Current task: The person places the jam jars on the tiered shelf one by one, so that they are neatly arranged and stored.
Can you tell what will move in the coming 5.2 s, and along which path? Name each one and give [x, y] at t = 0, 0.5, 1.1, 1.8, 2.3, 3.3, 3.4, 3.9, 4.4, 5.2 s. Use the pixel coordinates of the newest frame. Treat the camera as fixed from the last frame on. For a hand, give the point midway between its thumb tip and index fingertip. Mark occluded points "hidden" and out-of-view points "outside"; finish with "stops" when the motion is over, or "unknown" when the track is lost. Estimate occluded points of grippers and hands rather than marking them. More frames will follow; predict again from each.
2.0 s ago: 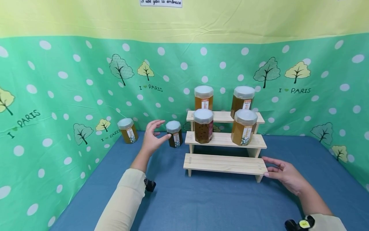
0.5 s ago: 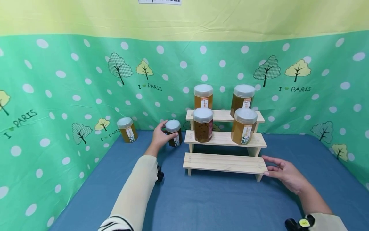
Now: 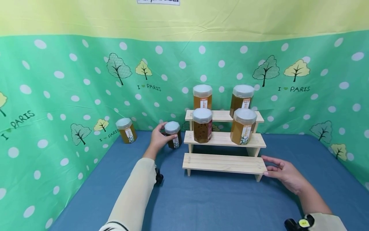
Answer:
dark amber jam jar with grey lid: [174, 135] [171, 140] [170, 144] [168, 144] [168, 144] [177, 147] [178, 148] [187, 150] [201, 156] [218, 159]
left hand: [169, 129] [167, 133] [165, 136] [164, 137] [164, 136] [173, 138] [174, 139] [184, 142] [198, 148] [217, 151]

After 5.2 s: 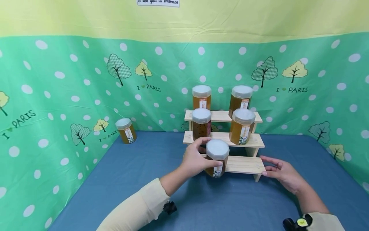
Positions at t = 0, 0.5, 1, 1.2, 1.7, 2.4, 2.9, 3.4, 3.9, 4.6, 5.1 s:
dark amber jam jar with grey lid: [217, 158] [223, 159] [232, 158] [235, 157] [241, 154] stops
left hand: [216, 151] [223, 151] [231, 150] [234, 151] [241, 150] [237, 147] [222, 146] [207, 144] [183, 137] [154, 131] [142, 131]

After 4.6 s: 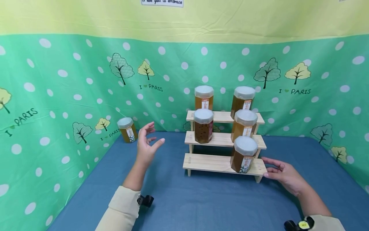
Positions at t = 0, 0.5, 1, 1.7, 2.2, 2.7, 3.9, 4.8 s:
left hand: [156, 131] [144, 130] [133, 128] [122, 125] [120, 124] [118, 124] [119, 125] [124, 128]

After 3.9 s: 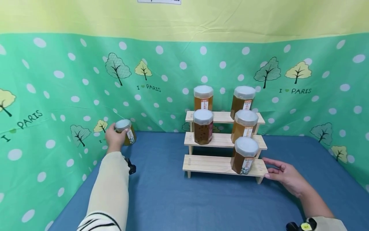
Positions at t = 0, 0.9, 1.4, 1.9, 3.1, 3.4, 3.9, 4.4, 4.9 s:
golden jam jar with grey lid: [126, 133] [131, 136] [132, 138] [135, 140] [140, 146] [142, 148] [146, 151] [150, 152] [154, 153]
left hand: [117, 127] [121, 130] [122, 132] [126, 133] [133, 139] [134, 141] [138, 143] [142, 145] [147, 144]

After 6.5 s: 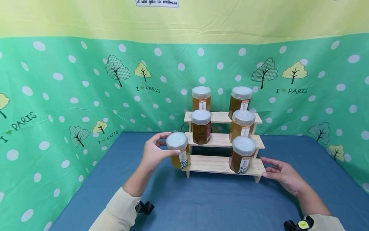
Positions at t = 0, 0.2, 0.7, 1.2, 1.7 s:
golden jam jar with grey lid: [179, 151] [183, 151] [192, 153] [196, 153] [201, 152]
left hand: [173, 142] [178, 142] [188, 145] [193, 144] [197, 144]

